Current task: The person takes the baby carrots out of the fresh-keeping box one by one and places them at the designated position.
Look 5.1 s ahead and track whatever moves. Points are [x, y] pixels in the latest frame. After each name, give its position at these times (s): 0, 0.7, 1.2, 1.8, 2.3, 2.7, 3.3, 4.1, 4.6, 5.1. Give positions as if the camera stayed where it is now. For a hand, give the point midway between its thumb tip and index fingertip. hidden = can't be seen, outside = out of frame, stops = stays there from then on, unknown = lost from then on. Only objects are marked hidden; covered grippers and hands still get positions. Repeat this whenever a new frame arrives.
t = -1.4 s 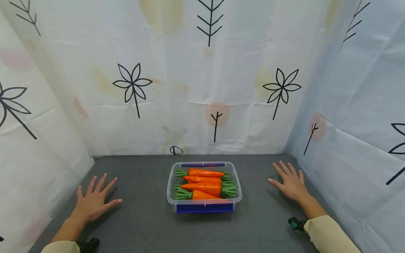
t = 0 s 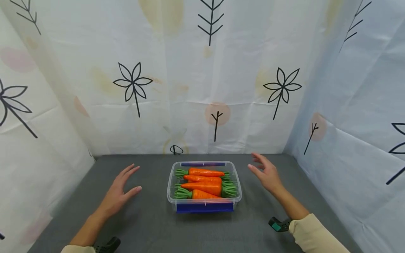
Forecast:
orange carrot with green top: [208, 188] [208, 188] [208, 188] [207, 187] [209, 179] [218, 162] [234, 155] [245, 166] [242, 165] [240, 165]
left hand: [138, 179] [152, 179] [167, 181] [172, 184] stops
right hand: [250, 160] [226, 168] [212, 179] [210, 189] [212, 180] [221, 165] [238, 158] [247, 168] [245, 168] [246, 157]

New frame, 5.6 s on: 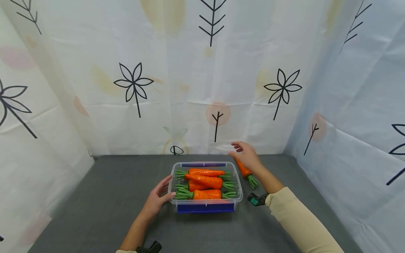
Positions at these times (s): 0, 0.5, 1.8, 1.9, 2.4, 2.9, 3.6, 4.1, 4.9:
orange carrot with green top: [201, 171] [201, 171] [199, 172] [199, 172] [205, 167] [216, 157] [243, 154] [253, 161] [253, 166]
right hand: [229, 149] [208, 162] [199, 172] [199, 172] [205, 167] [217, 158] [244, 155] [255, 162] [257, 167]

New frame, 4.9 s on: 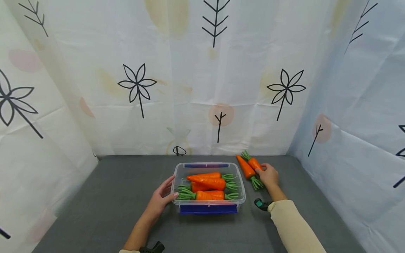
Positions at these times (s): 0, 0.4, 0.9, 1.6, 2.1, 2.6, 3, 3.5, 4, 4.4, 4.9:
orange carrot with green top: [212, 183] [212, 183] [212, 183] [212, 183] [212, 183] [211, 183] [211, 179] [213, 160] [234, 142] [252, 144] [265, 158]
right hand: [260, 168] [260, 159] [244, 148] [214, 160] [207, 178] [210, 186] [209, 180] [212, 161] [235, 141] [253, 145] [267, 159]

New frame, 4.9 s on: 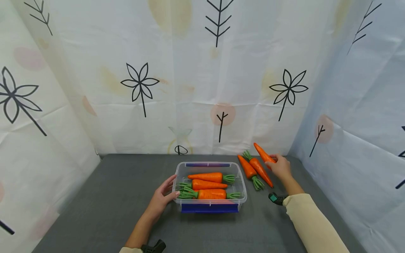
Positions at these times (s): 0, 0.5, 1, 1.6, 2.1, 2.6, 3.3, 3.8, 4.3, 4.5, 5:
orange carrot with green top: [267, 158] [270, 168] [270, 170] [274, 173] stops
right hand: [268, 160] [273, 171] [274, 171] [265, 156] [244, 154] [221, 167] [206, 188] [201, 196] [199, 196] [200, 195] [202, 188]

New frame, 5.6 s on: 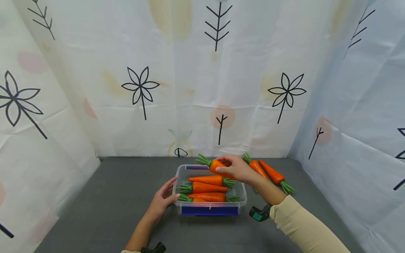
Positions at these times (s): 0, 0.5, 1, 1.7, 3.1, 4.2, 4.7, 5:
orange carrot with green top: [218, 168] [243, 153] [261, 153] [276, 163] [283, 173] [298, 178] stops
right hand: [214, 166] [239, 150] [259, 149] [275, 160] [285, 173] [279, 162] [265, 165] [255, 170]

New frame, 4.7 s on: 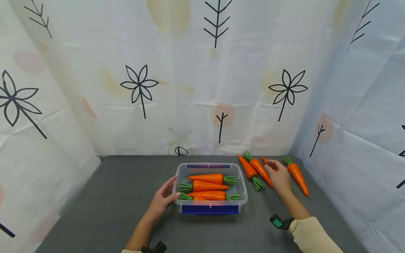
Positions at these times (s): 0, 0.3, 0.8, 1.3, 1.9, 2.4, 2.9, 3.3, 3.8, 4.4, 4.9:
orange carrot with green top: [204, 186] [204, 186] [204, 186] [204, 186] [204, 186] [204, 186] [204, 186] [204, 186] [206, 186] [206, 183] [202, 170]
left hand: [176, 185] [176, 185] [176, 186] [177, 185] [184, 180] [194, 174] [202, 175] [203, 183] [202, 187] [204, 183] [198, 171]
right hand: [266, 164] [256, 168] [242, 173] [237, 175] stops

